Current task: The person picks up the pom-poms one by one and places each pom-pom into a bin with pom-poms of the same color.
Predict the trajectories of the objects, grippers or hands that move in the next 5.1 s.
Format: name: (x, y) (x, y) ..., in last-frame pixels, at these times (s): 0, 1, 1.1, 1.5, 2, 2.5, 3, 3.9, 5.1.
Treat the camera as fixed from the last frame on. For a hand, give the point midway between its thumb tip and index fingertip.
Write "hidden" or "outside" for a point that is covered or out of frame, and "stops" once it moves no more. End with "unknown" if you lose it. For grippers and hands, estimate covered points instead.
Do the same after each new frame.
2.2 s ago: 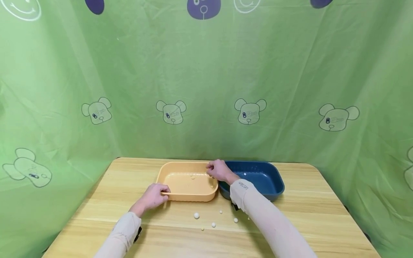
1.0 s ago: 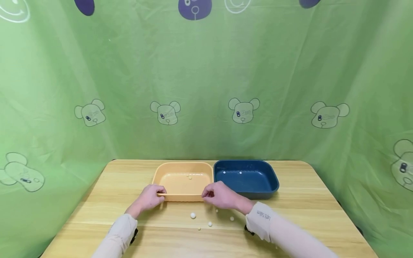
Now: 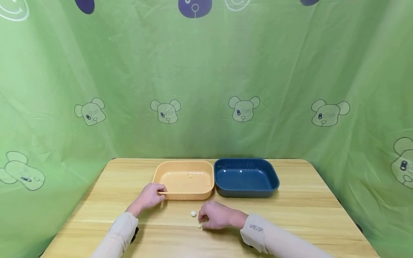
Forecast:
small yellow pom-pom: (199, 226) (199, 227) (199, 226) (199, 227) (200, 220) (200, 216) (198, 210) (199, 196) (200, 187)
right hand: (211, 223) (210, 225) (210, 225) (210, 225) (212, 219) (211, 215) (209, 209) (210, 196) (210, 186)

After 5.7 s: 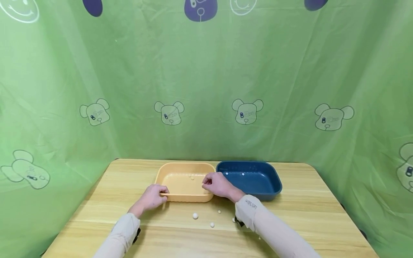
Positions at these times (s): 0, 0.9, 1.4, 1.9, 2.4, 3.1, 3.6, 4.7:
left hand: (178, 197) (178, 197) (178, 197) (178, 197) (178, 196) (178, 196) (178, 196) (178, 185)
right hand: (213, 185) (213, 179) (213, 178) (213, 177) (212, 176) (211, 175) (213, 174) (240, 177)

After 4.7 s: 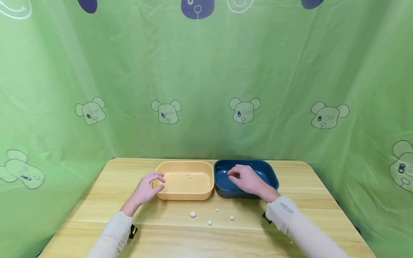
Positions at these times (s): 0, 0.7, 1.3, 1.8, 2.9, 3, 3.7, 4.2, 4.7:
large white pom-pom: (192, 214) (192, 214) (192, 214) (193, 214) (194, 216) (194, 215) (203, 211) (209, 208) (216, 197)
left hand: (175, 184) (206, 211) (205, 215) (205, 216) (205, 217) (206, 217) (214, 213) (220, 209) (227, 198)
right hand: (238, 175) (273, 185) (274, 190) stops

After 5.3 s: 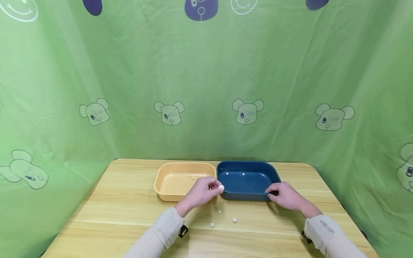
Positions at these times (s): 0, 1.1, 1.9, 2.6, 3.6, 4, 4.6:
large white pom-pom: (221, 187) (227, 179) (226, 176) (225, 176) (236, 186) stops
left hand: (232, 188) (238, 180) (237, 176) (236, 176) (235, 179) (234, 190) (228, 209)

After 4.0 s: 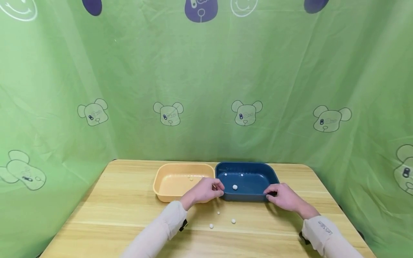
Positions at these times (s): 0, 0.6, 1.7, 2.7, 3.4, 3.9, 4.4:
medium white pom-pom: (211, 226) (211, 226) (212, 225) (212, 227) (217, 221) (223, 218) (227, 212)
left hand: (233, 191) (227, 210) (222, 227) (222, 227) (228, 222) (232, 218) (237, 212)

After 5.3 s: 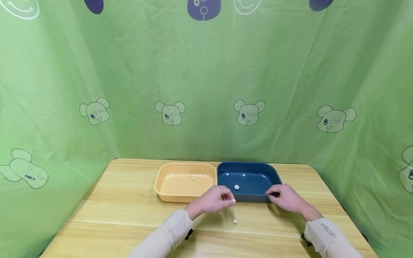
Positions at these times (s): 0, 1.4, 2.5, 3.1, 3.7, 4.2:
medium white pom-pom: (234, 201) (233, 186) (230, 179) (228, 178) (227, 185) hidden
left hand: (244, 202) (243, 187) (241, 180) (239, 179) (238, 178) (235, 191)

